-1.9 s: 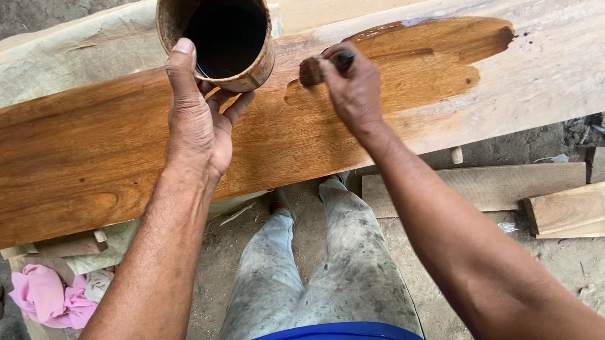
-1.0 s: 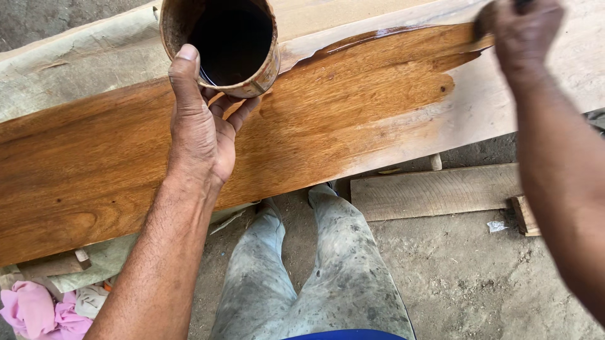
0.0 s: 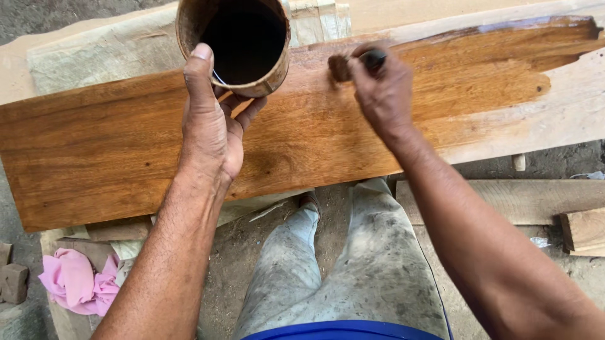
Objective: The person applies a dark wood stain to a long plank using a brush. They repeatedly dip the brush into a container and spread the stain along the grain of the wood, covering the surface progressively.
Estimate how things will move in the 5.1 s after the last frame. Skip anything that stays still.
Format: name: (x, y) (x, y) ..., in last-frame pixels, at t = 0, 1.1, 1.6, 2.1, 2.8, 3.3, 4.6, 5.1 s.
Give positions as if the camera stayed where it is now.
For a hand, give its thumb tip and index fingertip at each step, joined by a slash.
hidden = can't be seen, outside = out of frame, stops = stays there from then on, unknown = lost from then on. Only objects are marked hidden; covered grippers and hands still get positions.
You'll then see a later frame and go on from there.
round tin of dark wood stain: (234, 42) (328, 22) (333, 24) (296, 34) (181, 70) (227, 56) (258, 50) (114, 98)
paintbrush with dark handle: (355, 64) (600, 28) (542, 24) (478, 26) (292, 81) (417, 45) (430, 52) (237, 83)
left hand: (202, 51)/(223, 59) (319, 29)/(292, 42) (324, 26)/(298, 38) (276, 40)/(272, 53) (143, 85)/(182, 82) (195, 66)/(221, 68) (231, 66)/(251, 59) (65, 130)/(121, 104)
right hand: (355, 60)/(355, 63) (602, 7)/outside (541, 19)/(542, 26) (471, 21)/(472, 24) (287, 79)/(287, 81) (424, 37)/(425, 40) (423, 47)/(425, 46) (230, 82)/(231, 81)

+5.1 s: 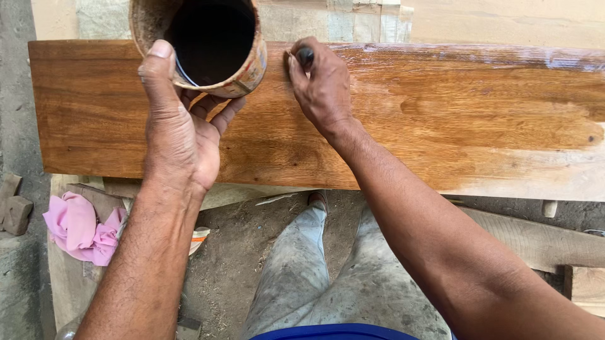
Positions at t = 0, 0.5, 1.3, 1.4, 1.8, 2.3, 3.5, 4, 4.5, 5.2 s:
round tin of dark wood stain: (199, 42) (202, 46) (137, 79) (122, 84) (110, 88) (98, 96) (92, 94) (114, 82) (183, 76) (295, 43)
paintbrush with dark handle: (301, 58) (498, 70) (266, 89) (298, 100) (430, 102) (334, 78) (418, 84) (271, 78) (441, 114) outside
left hand: (160, 61)/(193, 53) (160, 66)/(200, 57) (88, 104)/(146, 83) (71, 110)/(128, 88) (55, 116)/(119, 94) (44, 121)/(111, 100) (35, 112)/(101, 105) (60, 105)/(123, 85) (140, 100)/(182, 81) (274, 59)/(279, 52)
right hand: (293, 55)/(295, 55) (509, 68)/(510, 70) (261, 90)/(264, 89) (298, 98)/(301, 99) (427, 91)/(423, 105) (333, 71)/(340, 73) (417, 76)/(415, 78) (272, 77)/(275, 79) (448, 97)/(442, 103) outside

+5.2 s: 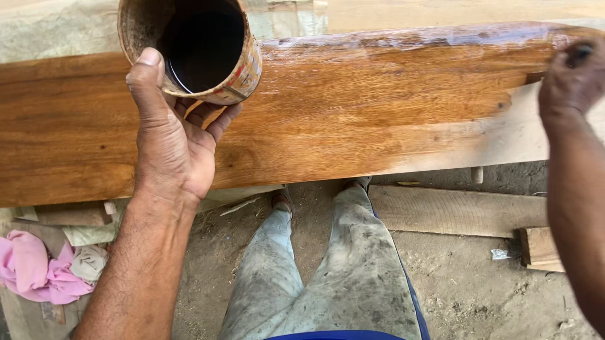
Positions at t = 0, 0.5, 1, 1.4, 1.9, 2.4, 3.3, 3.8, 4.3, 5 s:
round tin of dark wood stain: (190, 46) (239, 29) (254, 24) (261, 26) (273, 25) (281, 36) (262, 46) (196, 90) (142, 121) (169, 123)
paintbrush with dark handle: (571, 59) (417, 61) (514, 42) (592, 36) (398, 110) (530, 75) (342, 80) (548, 36) (304, 110) (276, 135)
left hand: (147, 65)/(188, 57) (203, 41)/(232, 36) (228, 30)/(239, 36) (235, 36)/(249, 36) (253, 37)/(251, 34) (262, 43)/(262, 46) (239, 54)/(252, 52) (161, 117)/(193, 95) (98, 145)/(145, 118) (136, 140)/(172, 134)
right hand: (555, 59)/(558, 51) (418, 53)/(422, 57) (513, 40)/(516, 40) (570, 38)/(572, 39) (404, 113)/(406, 112) (534, 66)/(529, 74) (337, 86)/(340, 85) (532, 28)/(529, 20) (308, 110)/(310, 108) (278, 139)/(279, 135)

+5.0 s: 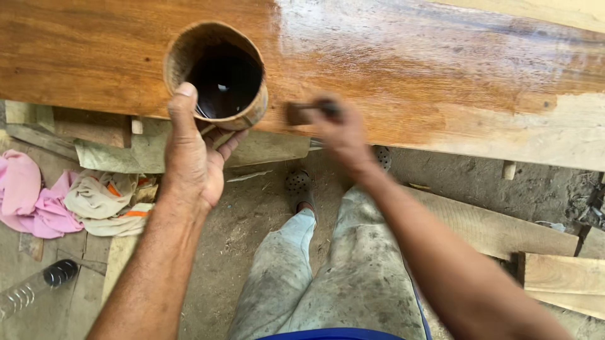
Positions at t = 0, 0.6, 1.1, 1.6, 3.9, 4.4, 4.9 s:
round tin of dark wood stain: (216, 76) (309, 75) (279, 74) (265, 82) (527, 94) (528, 103) (471, 110)
paintbrush with dark handle: (312, 111) (399, 65) (521, 26) (464, 1) hidden hidden (535, 93)
left hand: (186, 85)/(212, 89) (289, 83)/(292, 88) (257, 85)/(266, 90) (245, 88)/(254, 95) (544, 91)/(474, 88) (554, 107)/(481, 102) (490, 121)/(428, 112)
right hand: (314, 115)/(314, 112) (398, 69)/(400, 73) (531, 20)/(528, 12) outside unknown

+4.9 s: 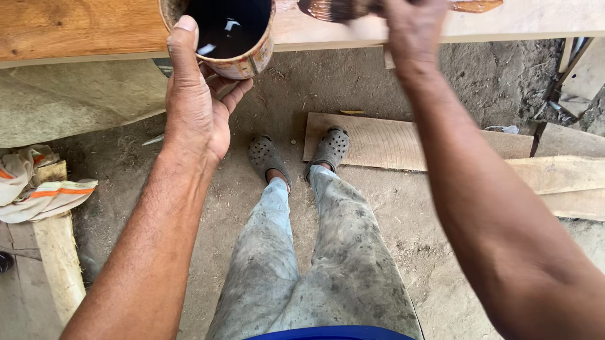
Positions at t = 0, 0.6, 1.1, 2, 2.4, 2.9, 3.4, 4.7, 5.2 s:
round tin of dark wood stain: (221, 28) (209, 37) (229, 29) (333, 16) (302, 18) (285, 14) (234, 21) (162, 40) (221, 33)
paintbrush with dark handle: (352, 8) outside (435, 8) (438, 36) (575, 4) outside outside outside outside
left hand: (187, 34)/(207, 41) (172, 43)/(204, 52) (196, 39)/(215, 44) (324, 16)/(305, 24) (286, 25)/(270, 35) (268, 24)/(264, 38) (206, 32)/(231, 43) (118, 54)/(166, 60) (188, 44)/(220, 55)
right hand: outside outside (449, 1)/(452, 1) (430, 37)/(432, 37) outside outside outside outside outside

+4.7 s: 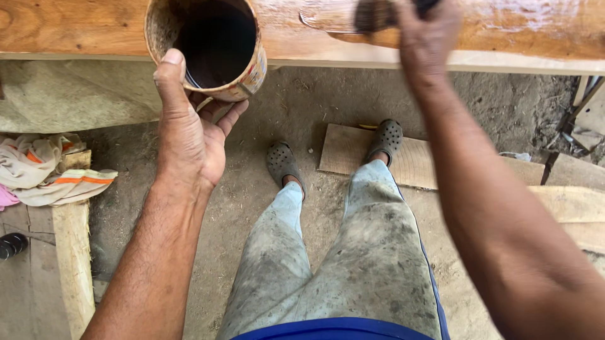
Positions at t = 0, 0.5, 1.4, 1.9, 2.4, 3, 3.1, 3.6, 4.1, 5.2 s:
round tin of dark wood stain: (206, 45) (264, 43) (255, 44) (196, 51) (209, 56) (254, 53) (262, 51) (322, 51) (340, 39) (316, 35)
paintbrush with dark handle: (395, 9) (540, 18) outside (541, 34) (344, 35) (420, 56) (377, 66) (584, 72) outside (402, 76)
left hand: (171, 56)/(202, 64) (239, 51)/(256, 63) (229, 54)/(249, 63) (164, 63)/(196, 69) (179, 66)/(206, 73) (226, 62)/(249, 70) (237, 60)/(257, 69) (312, 61)/(300, 69) (334, 46)/(312, 57) (305, 41)/(294, 53)
right hand: (404, 1)/(404, 7) outside/(530, 10) outside/(394, 1) (531, 34)/(533, 27) (350, 30)/(356, 32) (421, 55)/(424, 57) (396, 67)/(400, 67) (580, 70)/(581, 74) outside (425, 78)/(428, 77)

